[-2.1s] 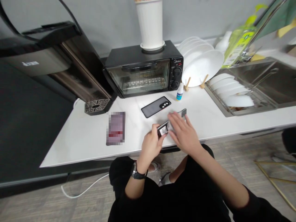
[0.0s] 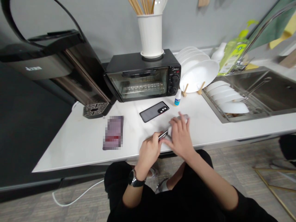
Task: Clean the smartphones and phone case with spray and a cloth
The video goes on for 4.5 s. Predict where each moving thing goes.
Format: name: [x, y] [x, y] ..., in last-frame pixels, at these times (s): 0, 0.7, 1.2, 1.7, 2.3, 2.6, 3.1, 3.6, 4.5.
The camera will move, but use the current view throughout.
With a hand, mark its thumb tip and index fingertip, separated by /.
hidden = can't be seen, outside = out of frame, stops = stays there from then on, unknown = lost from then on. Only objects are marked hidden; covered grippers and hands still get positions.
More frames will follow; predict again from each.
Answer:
white cleaning cloth: [173, 128] [162, 136] [171, 126] [165, 132] [180, 121] [174, 121] [164, 135] [161, 136] [156, 140]
right hand: [161, 139]/[168, 123] [160, 144]/[164, 121] [162, 141]/[165, 121] [161, 142]/[166, 120] [167, 134]/[172, 122] [160, 139]/[166, 122] [160, 146]/[164, 125] [160, 145]/[165, 123] [159, 151]/[162, 124]

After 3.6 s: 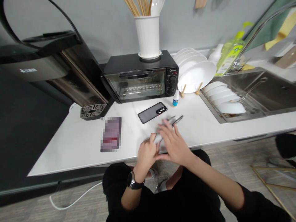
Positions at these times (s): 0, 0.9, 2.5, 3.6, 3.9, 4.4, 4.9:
gray smartphone: [169, 128] hidden [171, 118] [171, 113] [169, 124] [172, 118] [167, 123]
white cleaning cloth: [159, 138] [155, 141] [163, 129] [163, 125] [160, 127] [156, 131] hidden
right hand: [159, 146]/[164, 124] [157, 152]/[160, 126] [166, 126]/[158, 122] [152, 133]/[157, 120] [159, 118]/[163, 119] [158, 121]/[163, 123] [162, 113]/[165, 118]

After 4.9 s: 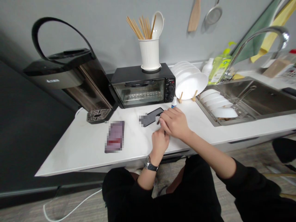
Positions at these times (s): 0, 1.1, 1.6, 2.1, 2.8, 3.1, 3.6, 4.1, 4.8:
gray smartphone: [166, 126] [166, 126] [171, 123] [171, 120] [175, 122] [174, 124] [174, 132] [170, 129] [172, 130]
white cleaning cloth: hidden [159, 128] [170, 125] [175, 115] hidden hidden hidden hidden hidden
left hand: [167, 130]/[167, 125] [167, 129]/[167, 127] [167, 131]/[169, 131] [170, 128]/[166, 122] [168, 133]/[169, 130] [169, 132]/[170, 132] [172, 135]/[174, 134] [169, 130]/[168, 130] [168, 132]/[167, 132]
right hand: [161, 115]/[164, 120] [166, 115]/[167, 117] [173, 115]/[168, 117] [171, 109]/[172, 114] [162, 119]/[166, 124] [162, 120]/[170, 126] [174, 119]/[173, 127] [173, 118]/[173, 122] [164, 128]/[163, 123]

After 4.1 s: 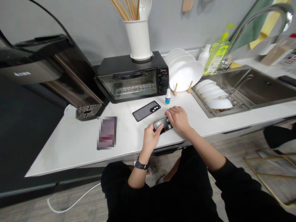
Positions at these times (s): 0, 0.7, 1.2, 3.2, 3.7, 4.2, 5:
left hand: [163, 125]/[162, 125] [161, 127]/[161, 127] [163, 132]/[167, 129] [162, 130]/[164, 131] [163, 129]/[165, 129] stops
right hand: [166, 112]/[167, 116] [157, 123]/[157, 118] [163, 121]/[160, 119] [153, 128]/[150, 125] [161, 118]/[160, 121] [157, 123]/[156, 125] [160, 120]/[160, 121]

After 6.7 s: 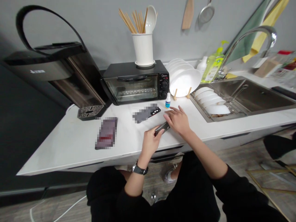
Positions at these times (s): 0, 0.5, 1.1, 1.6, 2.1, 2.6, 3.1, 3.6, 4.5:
gray smartphone: [166, 126] [168, 126] [169, 126] [165, 127] [166, 124] [167, 122] [166, 118] [164, 122] [164, 122]
white cleaning cloth: hidden hidden hidden hidden hidden hidden hidden [153, 130] [162, 116]
left hand: [161, 131]/[164, 131] [161, 133]/[163, 137] [161, 134]/[164, 137] [162, 131]/[164, 132] unknown
right hand: [159, 121]/[159, 119] [153, 132]/[152, 121] [154, 132]/[154, 122] [157, 125]/[157, 117] [152, 138]/[152, 127] [180, 113]/[164, 117] [153, 116]/[159, 117] [150, 115]/[156, 119] [159, 111]/[164, 118]

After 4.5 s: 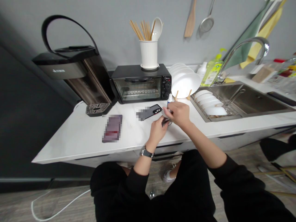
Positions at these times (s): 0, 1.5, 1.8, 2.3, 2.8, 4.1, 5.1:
gray smartphone: [166, 120] [174, 124] [169, 125] stops
white cleaning cloth: [165, 113] [166, 125] [175, 122] [170, 123] [165, 123] [165, 124] [169, 122]
left hand: [168, 123]/[169, 121] [164, 130]/[163, 123] [162, 134]/[168, 128] [163, 137]/[159, 117] stops
right hand: [162, 108]/[167, 115] [166, 123]/[163, 123] [170, 122]/[175, 115] [164, 134]/[164, 123] [163, 137]/[162, 124] [162, 138]/[162, 123] [165, 136]/[166, 122]

